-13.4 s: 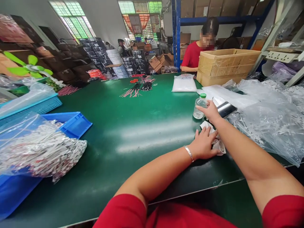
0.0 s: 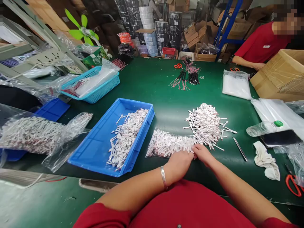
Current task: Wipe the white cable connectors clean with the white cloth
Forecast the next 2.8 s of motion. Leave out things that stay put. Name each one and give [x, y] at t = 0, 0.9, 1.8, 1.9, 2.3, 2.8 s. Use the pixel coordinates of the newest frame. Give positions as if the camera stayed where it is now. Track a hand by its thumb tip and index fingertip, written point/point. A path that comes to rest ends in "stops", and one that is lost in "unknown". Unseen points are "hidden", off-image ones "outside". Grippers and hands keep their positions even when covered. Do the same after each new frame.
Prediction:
clear zip bag of cable connectors: [170, 145] [163, 137] [155, 149] [152, 147] [148, 146] [149, 150]
left hand: [188, 159]/[190, 160] [133, 150]/[133, 153] [121, 176]/[119, 184] [120, 176]/[119, 184] [114, 172]/[115, 174] [123, 176]/[119, 186]
right hand: [189, 146]/[190, 150] [168, 148]/[161, 137] [140, 137]/[152, 132] [136, 137]/[148, 132] [140, 138]/[141, 129] [141, 132]/[145, 135]

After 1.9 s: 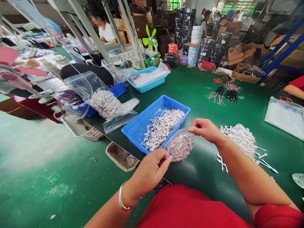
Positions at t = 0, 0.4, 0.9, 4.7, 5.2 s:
clear zip bag of cable connectors: [180, 146] [175, 141] [180, 143] [174, 141] [174, 141]
large handful of white cable connectors: hidden hidden [175, 116] [172, 115] [176, 102]
left hand: [168, 157]/[165, 163] [160, 152]/[159, 154] [170, 158]/[164, 165] [172, 123]/[174, 111] [175, 110]/[179, 101]
right hand: [186, 131]/[193, 131] [183, 133]/[183, 126] [186, 128]/[187, 132] unknown

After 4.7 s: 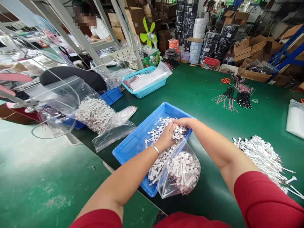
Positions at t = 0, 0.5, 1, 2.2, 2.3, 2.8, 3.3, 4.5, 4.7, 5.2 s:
large heap of white cable connectors: [262, 160] [262, 160] [262, 160] [266, 184] [266, 185] [268, 188] [280, 204] [271, 196] [287, 211] [274, 194]
large handful of white cable connectors: [176, 130] [183, 119] [288, 149] hidden hidden hidden hidden hidden hidden hidden
left hand: [176, 138]/[178, 123] [180, 127]/[186, 113] [281, 153]/[295, 158] outside/[274, 214] outside/[275, 214] outside/[277, 210] outside/[278, 223] [255, 193]/[244, 171] [243, 168]/[234, 156] unknown

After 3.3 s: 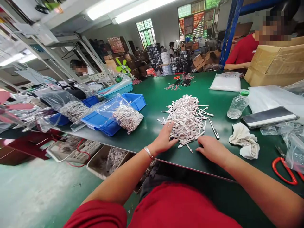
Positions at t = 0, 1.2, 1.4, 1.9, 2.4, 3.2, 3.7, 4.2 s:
large heap of white cable connectors: [186, 118] [181, 116] [180, 115] [184, 117] [191, 123] [190, 119] [189, 116] [186, 115]
left hand: [178, 141]/[174, 122] [163, 112]/[162, 108] [163, 107]/[164, 107] unknown
right hand: [198, 148]/[199, 147] [178, 132]/[182, 134] [172, 139]/[174, 134] [172, 143]/[166, 135] [174, 138]/[172, 133] [174, 140]/[174, 136] [179, 134]/[177, 131] [185, 122]/[187, 119]

